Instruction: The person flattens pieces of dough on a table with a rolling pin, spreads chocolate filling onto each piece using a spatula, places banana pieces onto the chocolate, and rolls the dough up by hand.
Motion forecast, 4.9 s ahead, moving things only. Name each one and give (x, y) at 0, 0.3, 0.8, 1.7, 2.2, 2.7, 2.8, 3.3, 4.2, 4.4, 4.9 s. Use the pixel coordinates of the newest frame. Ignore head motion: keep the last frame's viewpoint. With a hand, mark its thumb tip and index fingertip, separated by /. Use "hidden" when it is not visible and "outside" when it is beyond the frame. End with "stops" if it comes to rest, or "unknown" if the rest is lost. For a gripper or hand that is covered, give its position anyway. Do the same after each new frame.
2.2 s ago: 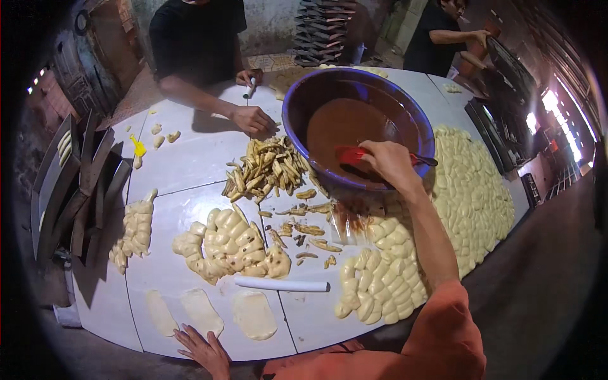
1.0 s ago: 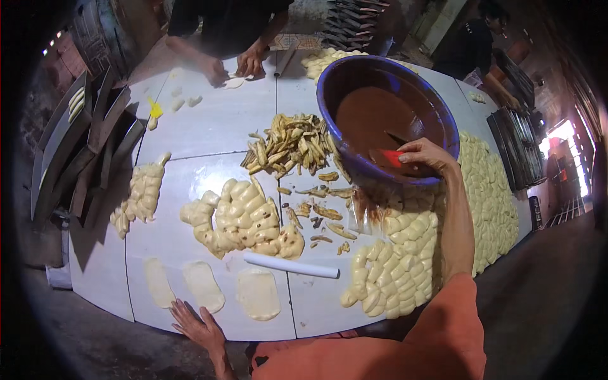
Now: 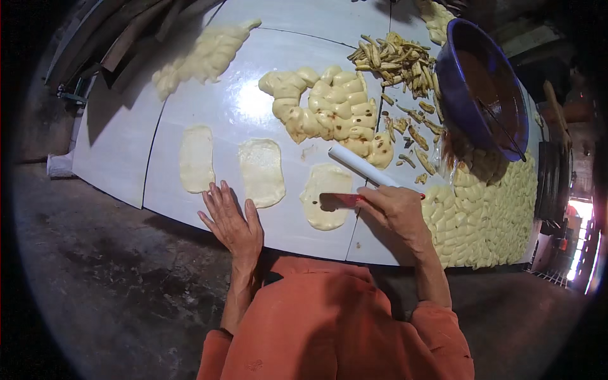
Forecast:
red spatula: (350, 200) (348, 214) (352, 204) (481, 112) (476, 118) (466, 114) (429, 132) (283, 170) (299, 170) (391, 126) (466, 116)
left hand: (247, 199)/(222, 179) (249, 198)/(226, 178) (250, 200)/(226, 181) (236, 202)/(215, 184) (231, 203)/(211, 186) (241, 202)/(218, 184) (249, 199)/(227, 179) (254, 201)/(233, 180) (258, 200)/(233, 180) (241, 205)/(218, 186) (235, 202)/(214, 184)
right hand: (361, 202)/(362, 191) (364, 215)/(365, 205) (363, 213)/(365, 202) (490, 114)/(491, 111) (484, 118)/(479, 118) (475, 116)/(468, 110) (441, 131)/(433, 123) (300, 170)/(296, 158) (320, 173)/(319, 164) (408, 132)/(402, 126) (474, 118)/(477, 113)

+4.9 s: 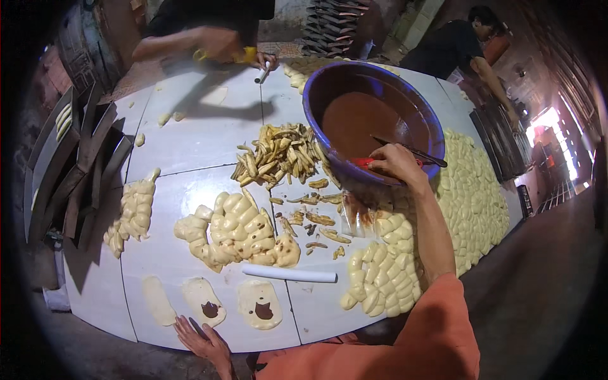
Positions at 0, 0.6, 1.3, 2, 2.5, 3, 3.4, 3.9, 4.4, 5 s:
red spatula: (365, 163) (368, 159) (181, 295) (169, 306) (178, 305) (388, 182) (417, 187) (360, 150) (397, 186) (369, 211)
left hand: (202, 324)/(181, 315) (203, 324)/(180, 317) (207, 331)/(178, 314) (213, 335)/(189, 317) (210, 334)/(187, 317) (194, 333)/(178, 318) (192, 334)/(176, 319) (190, 336)/(174, 322) (190, 335)/(175, 320) (183, 337)/(170, 322)
right hand: (372, 161)/(375, 152) (376, 155)/(374, 155) (192, 290)/(191, 279) (189, 307)/(173, 300) (189, 307)/(190, 295) (387, 198)/(392, 185) (427, 203)/(429, 192) (368, 158)/(380, 151) (411, 200)/(408, 188) (357, 224)/(365, 214)

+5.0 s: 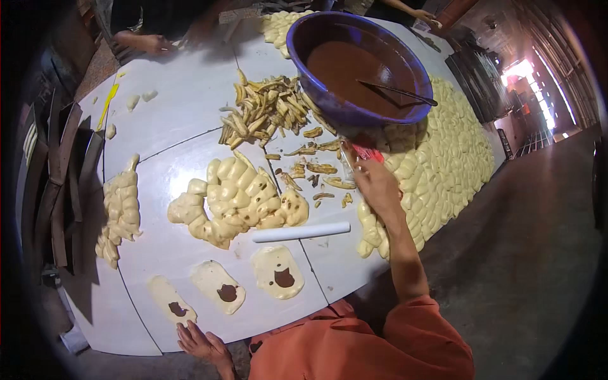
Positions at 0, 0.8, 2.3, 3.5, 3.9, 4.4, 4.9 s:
banana piece: (339, 183) (339, 185) (284, 284) (287, 281) hidden hidden hidden
left hand: (204, 331)/(186, 319) (223, 288)/(212, 272) (277, 300)/(271, 294) (287, 296)/(282, 293) (276, 288)/(270, 280) (279, 290)/(273, 280) (278, 288)/(276, 280)
right hand: (358, 169)/(364, 158) (340, 188)/(339, 180) (290, 282)/(285, 275) (319, 264)/(317, 249) (301, 274)/(296, 269) (299, 277)/(295, 271) (295, 279)/(291, 271)

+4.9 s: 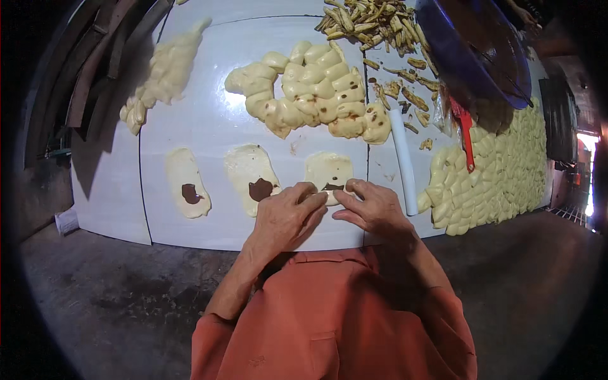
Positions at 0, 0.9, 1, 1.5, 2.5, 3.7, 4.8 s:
wide flattened dough piece: (329, 179) (328, 172) (329, 171) (330, 174) (331, 162) (355, 188) (353, 191)
banana piece: (423, 118) (423, 118) (423, 118) (423, 118) (423, 118) (423, 118) (273, 192)
left hand: (320, 206)/(323, 195) (305, 190)/(310, 177) (308, 190)/(311, 174) (324, 194)/(322, 148) (304, 171)/(312, 155) (319, 200)/(325, 173) (259, 218)/(254, 208)
right hand: (341, 203)/(341, 192) (351, 180)/(355, 173) (351, 180)/(354, 170) (347, 190)/(345, 155) (345, 176)/(344, 159) (386, 165)/(391, 154) (288, 196)/(286, 186)

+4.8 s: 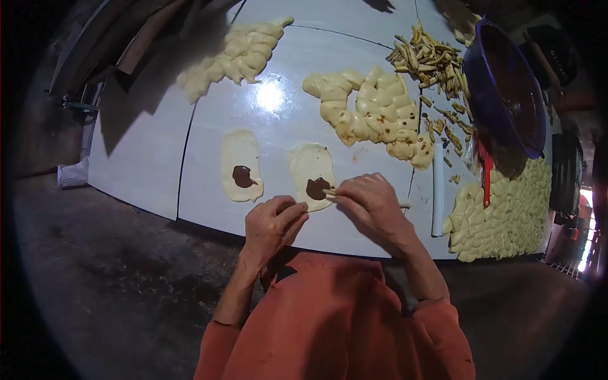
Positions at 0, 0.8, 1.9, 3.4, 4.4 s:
flattened dough piece: (312, 176) (311, 174) (311, 167) (313, 163) (309, 150)
left hand: (305, 215)/(303, 205) (308, 202)/(306, 196) (301, 184)/(302, 174) (309, 180)/(296, 138) (287, 159)/(291, 143)
right hand: (342, 199)/(343, 190) (332, 207)/(335, 195) (333, 177)/(338, 171) (322, 184)/(325, 138) (334, 162)/(328, 143)

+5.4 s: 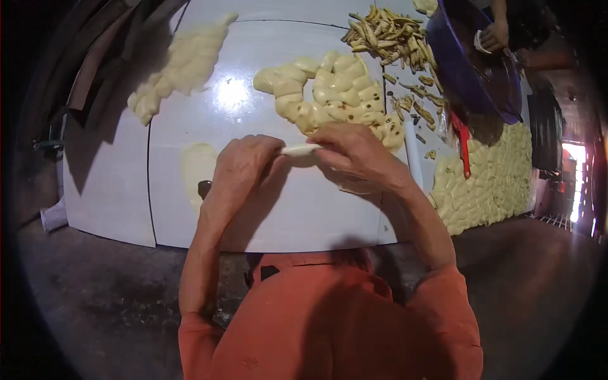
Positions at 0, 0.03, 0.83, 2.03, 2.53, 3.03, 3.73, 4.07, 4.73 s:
flattened dough piece: (299, 150) (311, 152) (359, 185) (370, 179) stops
banana piece: hidden hidden hidden (391, 115) (219, 194) (223, 196) hidden hidden hidden
left hand: (278, 157)/(280, 143) (289, 158)/(292, 144) (333, 196)/(346, 177) (273, 218)/(269, 207) (220, 219)/(213, 211) (220, 218)/(216, 210) (202, 199)/(199, 185) (204, 193)/(199, 185) (197, 187)/(195, 171)
right hand: (322, 148)/(317, 139) (334, 151)/(328, 140) (370, 199)/(371, 178) (388, 114)/(390, 104) (219, 198)/(222, 190) (241, 214)/(238, 202) (235, 188)/(223, 171) (231, 187)/(234, 179) (231, 174)/(230, 165)

